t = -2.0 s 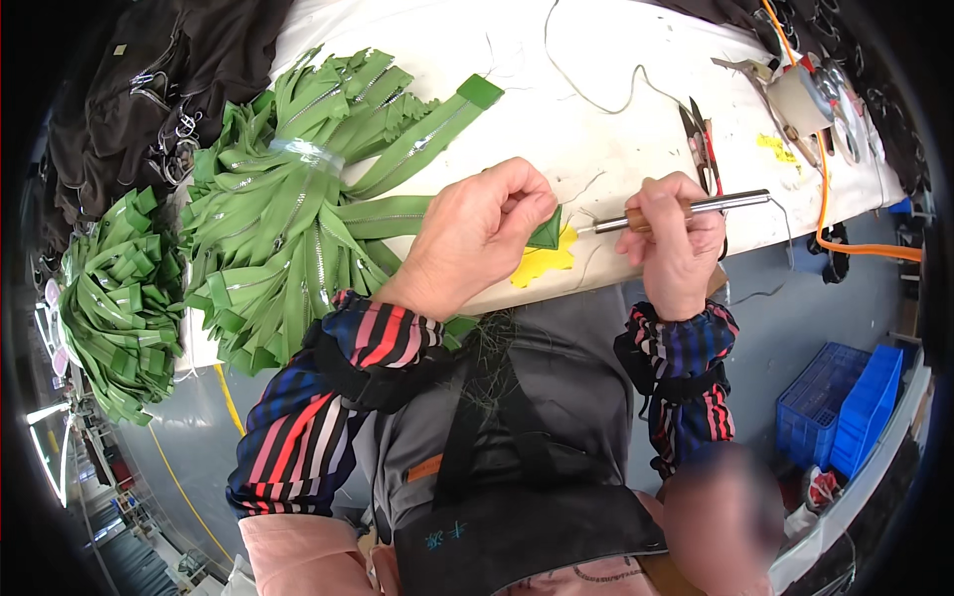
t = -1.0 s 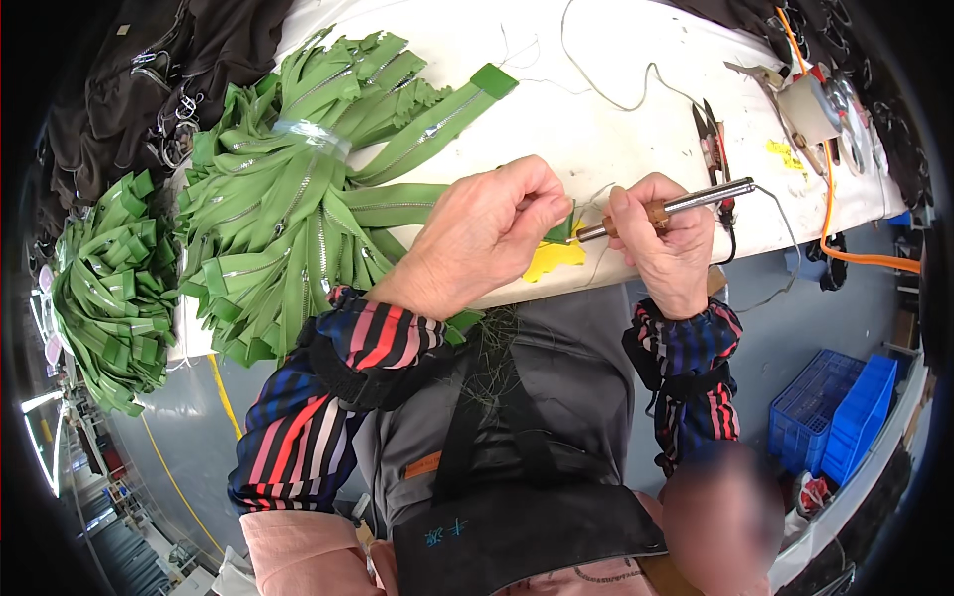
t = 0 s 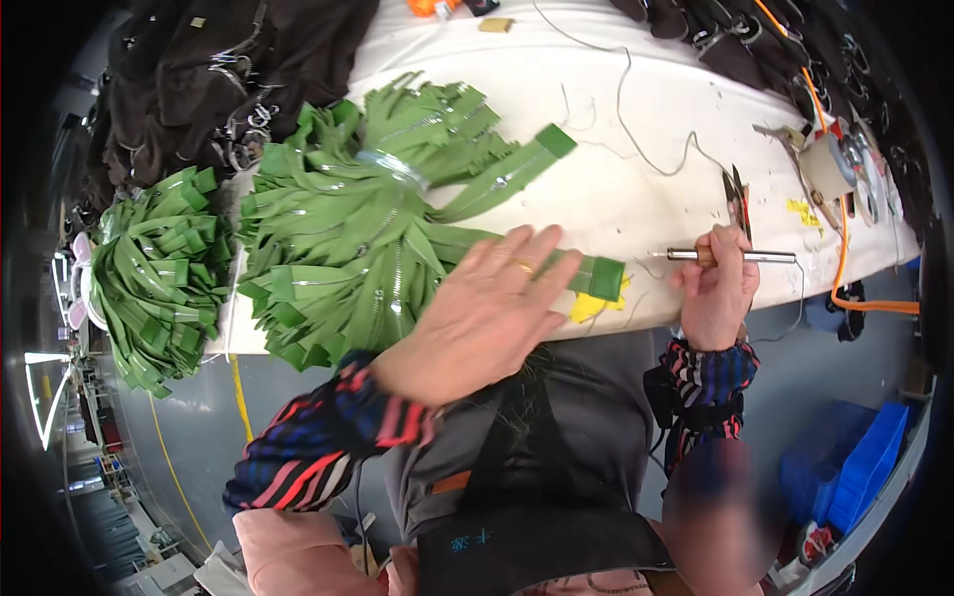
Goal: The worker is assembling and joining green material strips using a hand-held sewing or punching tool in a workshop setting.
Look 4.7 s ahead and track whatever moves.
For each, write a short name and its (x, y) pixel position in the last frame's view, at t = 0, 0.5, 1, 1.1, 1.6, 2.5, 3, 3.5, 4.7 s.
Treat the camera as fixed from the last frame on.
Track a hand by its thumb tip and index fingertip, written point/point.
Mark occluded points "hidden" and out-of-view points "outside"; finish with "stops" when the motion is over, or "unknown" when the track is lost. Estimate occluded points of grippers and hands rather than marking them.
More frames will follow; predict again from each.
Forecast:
soldering iron with wooden grip: (721, 255) (724, 248) (721, 259) (722, 256) (727, 251) (731, 251) (747, 257) (710, 244) (681, 251)
green zipper strip: (474, 246) (522, 272) (446, 300) hidden hidden hidden hidden hidden hidden
green zipper strip: (502, 180) (502, 180) (502, 180) (502, 180) (556, 239) (522, 248) (514, 256) (508, 241) (494, 235)
left hand: (558, 345)/(582, 287) (510, 318)/(547, 257) (444, 337)/(415, 330) (489, 311)/(465, 299) (535, 280)/(561, 234) (521, 264)/(504, 237) (556, 274)/(547, 258) (571, 303)/(580, 263) (584, 262)/(580, 257)
right hand: (721, 227)/(711, 244) (724, 219)/(710, 232) (726, 231)/(714, 245) (727, 230)/(714, 246) (726, 225)/(716, 239) (737, 228)/(718, 235) (757, 234)/(734, 236) (706, 216)/(687, 229) (642, 234)/(646, 256)

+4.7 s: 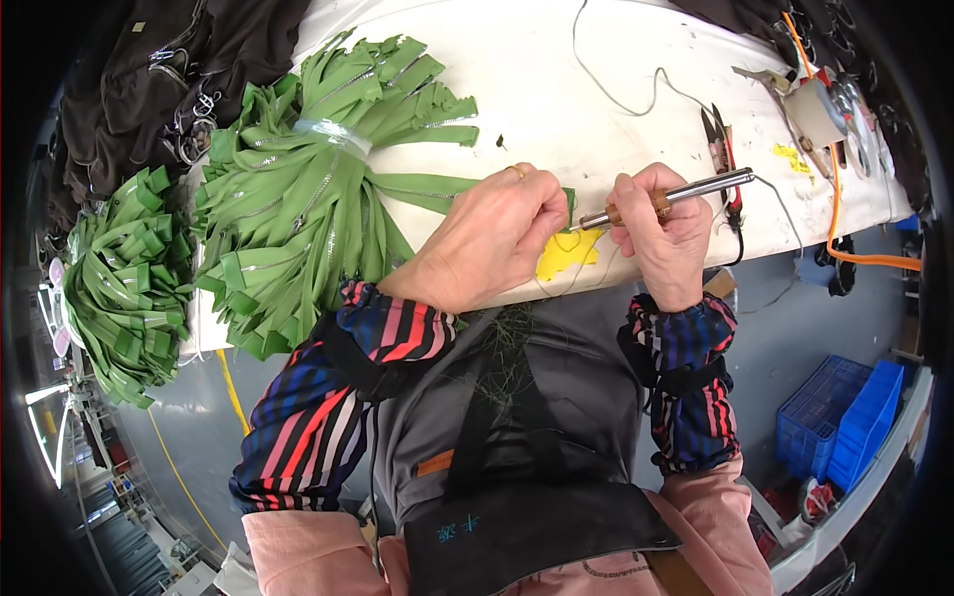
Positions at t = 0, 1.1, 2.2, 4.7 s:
soldering iron with wooden grip: (662, 198) (659, 197) (706, 191) (652, 193)
green zipper strip: (447, 194) (443, 194) (426, 209) (430, 214)
left hand: (552, 215)/(547, 211) (555, 215)/(547, 212) (542, 173)/(528, 169) (556, 183)/(545, 192)
right hand: (616, 181)/(622, 205) (610, 181)/(619, 207) (708, 160)/(678, 164) (604, 174)/(608, 194)

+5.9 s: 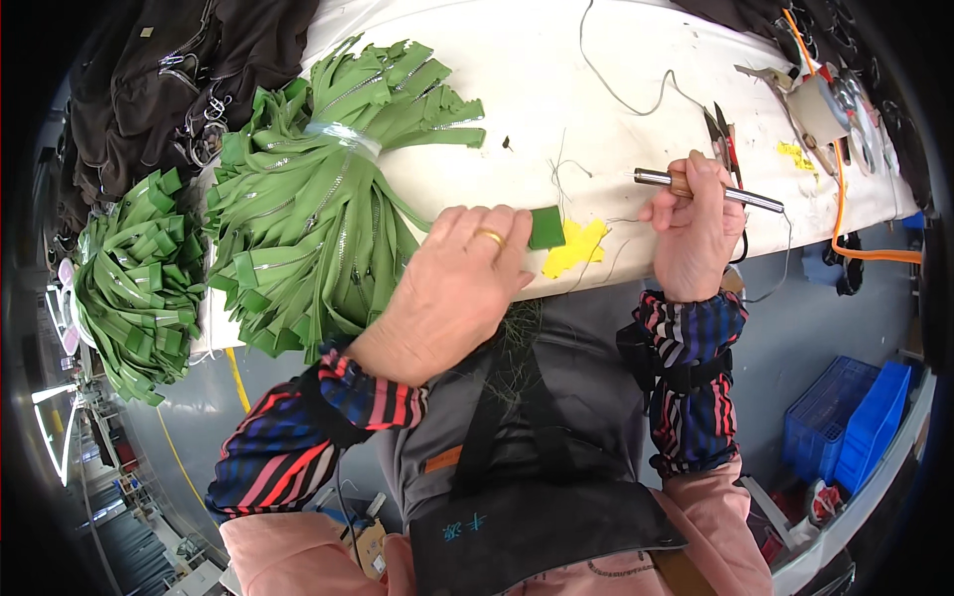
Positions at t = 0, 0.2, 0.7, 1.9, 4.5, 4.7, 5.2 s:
soldering iron with wooden grip: (704, 189) (703, 189) (700, 195) (651, 216) (654, 197) (683, 193) (689, 196)
green zipper strip: (444, 229) (472, 231) (469, 229) (442, 222) (442, 218) (452, 217) (459, 224)
left hand: (516, 278)/(530, 216) (535, 294)/(548, 238) (564, 260)/(566, 250) (540, 230)/(535, 236) (549, 188)/(542, 196) (551, 247)/(546, 245) (555, 274)/(567, 212)
right hand: (700, 157)/(679, 169) (699, 160)/(677, 164) (699, 163)/(676, 176) (600, 207)/(609, 227) (615, 175)/(616, 195) (654, 162)/(644, 181) (677, 163)/(656, 176)

